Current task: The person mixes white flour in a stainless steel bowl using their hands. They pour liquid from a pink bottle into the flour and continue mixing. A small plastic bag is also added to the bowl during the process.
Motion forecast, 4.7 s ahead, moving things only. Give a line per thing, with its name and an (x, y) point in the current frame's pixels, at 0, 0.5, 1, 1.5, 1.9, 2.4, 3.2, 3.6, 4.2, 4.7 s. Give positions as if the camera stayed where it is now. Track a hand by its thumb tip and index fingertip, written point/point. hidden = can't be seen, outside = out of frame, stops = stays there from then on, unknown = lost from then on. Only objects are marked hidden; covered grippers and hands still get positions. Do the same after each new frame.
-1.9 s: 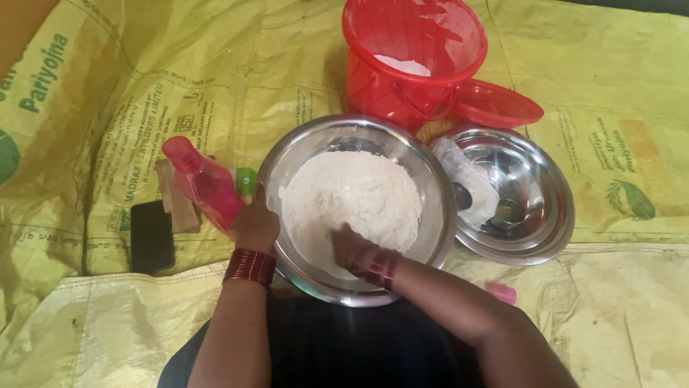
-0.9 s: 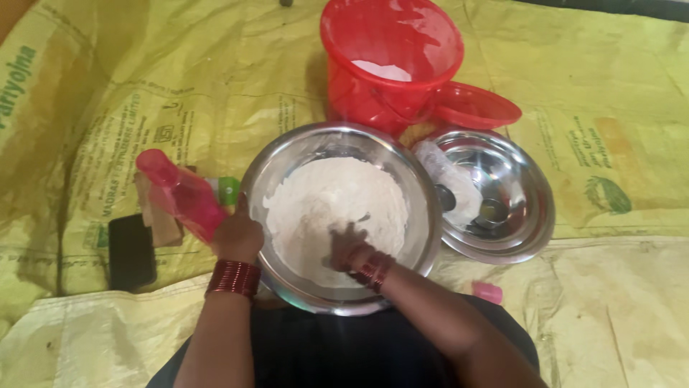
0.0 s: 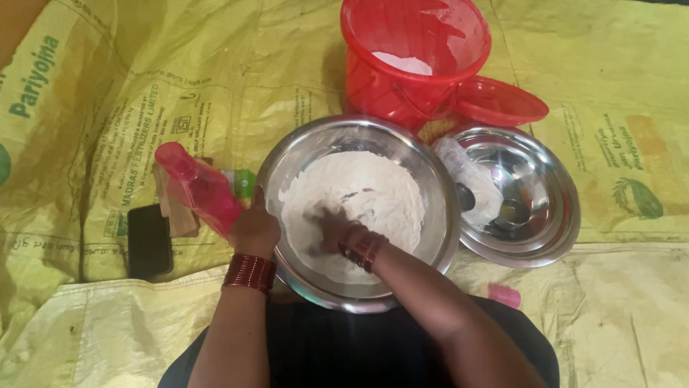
small clear plastic bag: (473, 183) (473, 183) (473, 183) (473, 183) (473, 183) (473, 183) (471, 178) (489, 184) (492, 166) (478, 128)
left hand: (265, 218)/(254, 186) (265, 219)/(256, 187) (267, 219)/(256, 186) (270, 213)/(257, 177) (402, 176)/(400, 166) (478, 192)/(472, 193) (496, 177)/(490, 171) (484, 176)/(473, 176) (507, 147)/(498, 156) (503, 100)/(497, 101)
right hand: (308, 253)/(309, 217) (370, 215)/(368, 208) (344, 224)/(358, 216) (376, 218)/(374, 214) (368, 234)/(371, 219) (365, 214)/(365, 207) (371, 215)/(366, 209) (377, 207)/(377, 200) (371, 215)/(375, 216) (395, 184)/(392, 191)

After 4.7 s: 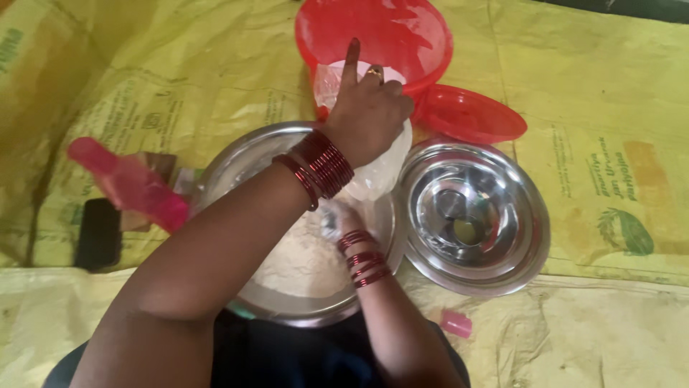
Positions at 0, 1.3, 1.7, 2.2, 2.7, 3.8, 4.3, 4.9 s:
small clear plastic bag: (371, 145) (314, 193) (307, 210) (328, 213) (316, 214) (308, 215) (298, 193) (297, 189)
left hand: (394, 117)/(390, 117) (287, 223)/(289, 211) (285, 195)/(285, 190) (304, 199)/(307, 193) (285, 200)/(285, 185) (276, 197)/(269, 198) (258, 162)/(256, 162) (272, 179)/(260, 173)
right hand: (326, 198)/(325, 205) (345, 193)/(344, 180) (331, 208)/(321, 199) (356, 201)/(360, 194) (345, 200)/(349, 202) (342, 194)/(345, 191) (348, 157)/(350, 155) (334, 161)/(333, 158)

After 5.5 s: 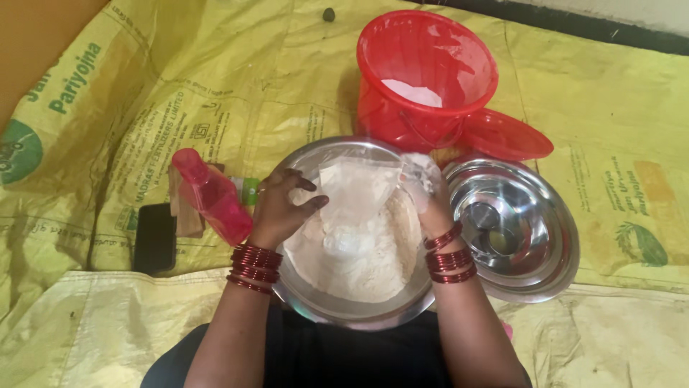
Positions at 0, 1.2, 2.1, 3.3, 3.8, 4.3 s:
left hand: (323, 201)/(311, 188) (337, 185)/(330, 181) (340, 193)/(330, 188) (334, 192)/(330, 178) (339, 203)/(330, 182) (341, 203)/(332, 191)
right hand: (403, 178)/(402, 164) (384, 211)/(397, 208) (401, 197)/(403, 194) (401, 196)/(395, 182) (401, 202)/(392, 181) (397, 200)/(399, 189)

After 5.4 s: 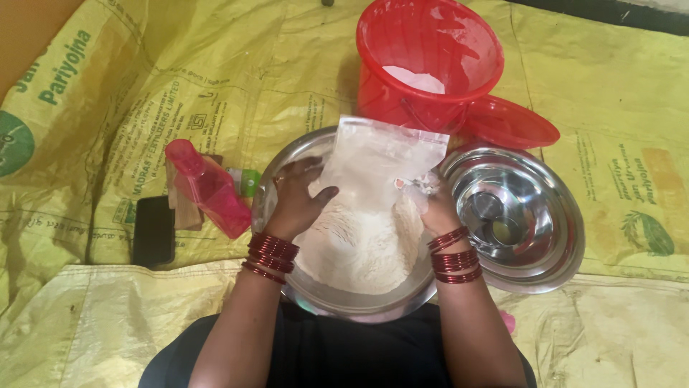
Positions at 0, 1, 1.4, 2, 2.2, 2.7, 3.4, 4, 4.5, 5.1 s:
small clear plastic bag: (380, 164) (347, 130) (354, 123) (350, 143) (342, 163) (341, 160) (303, 156) (300, 161) (301, 162) (288, 164)
left hand: (337, 189)/(326, 170) (332, 192)/(324, 190) (340, 194)/(330, 184) (330, 180)/(322, 170) (323, 174)/(294, 151) (324, 195)/(332, 191) (272, 162)/(278, 134) (321, 199)/(342, 177) (333, 209)/(352, 177) (308, 196)/(321, 161)
right hand: (400, 183)/(408, 176) (384, 193)/(391, 179) (385, 188)/(387, 181) (385, 192)/(392, 181) (383, 192)/(384, 187) (387, 186)/(384, 187) (316, 259)/(317, 214) (366, 222)/(363, 218) (340, 194)/(340, 181) (355, 242)/(367, 222)

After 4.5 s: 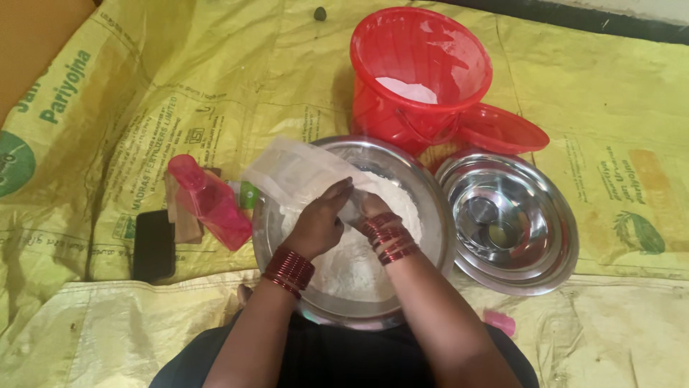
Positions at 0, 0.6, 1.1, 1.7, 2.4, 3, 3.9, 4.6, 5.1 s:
small clear plastic bag: (301, 176) (287, 178) (287, 178) (286, 180) (283, 178) (274, 178) (275, 134) (248, 160) (248, 160)
left hand: (334, 220)/(352, 188) (310, 208)/(321, 173) (304, 202)/(314, 165) (309, 211)/(325, 175) (312, 210)/(326, 178) (305, 207)/(318, 169) (245, 118)/(251, 87) (247, 193)/(215, 147) (237, 206)/(160, 191)
right hand: (340, 205)/(340, 192) (357, 251)/(368, 231) (341, 220)/(346, 208) (341, 251)/(341, 240) (319, 171)/(311, 176) (331, 226)/(335, 227) (314, 158)/(317, 162) (322, 268)/(312, 229) (360, 266)/(374, 221)

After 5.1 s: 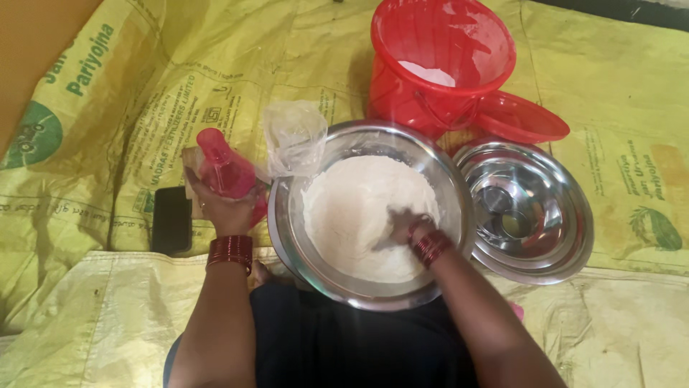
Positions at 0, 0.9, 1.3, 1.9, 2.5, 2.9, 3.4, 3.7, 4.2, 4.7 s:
pink plastic bottle: (229, 177) (256, 174) (261, 181) (267, 186) (269, 185) (264, 183) (266, 176) (265, 176) (262, 182) (256, 180)
left hand: (261, 185)/(188, 166) (280, 183)/(255, 148) (279, 192)/(280, 158) (283, 194)/(301, 166) (291, 189)/(310, 170) (284, 194)/(298, 164) (284, 194)/(271, 150) (284, 194)/(270, 149) (276, 191)/(290, 161) (276, 183)/(298, 162)
right hand: (378, 251)/(392, 208) (330, 253)/(328, 208) (370, 209)/(374, 196) (380, 191)/(373, 193) (376, 190)/(371, 189) (375, 179)/(366, 180) (394, 148)/(389, 155) (388, 225)/(390, 235) (351, 178)/(348, 184) (373, 183)/(371, 181)

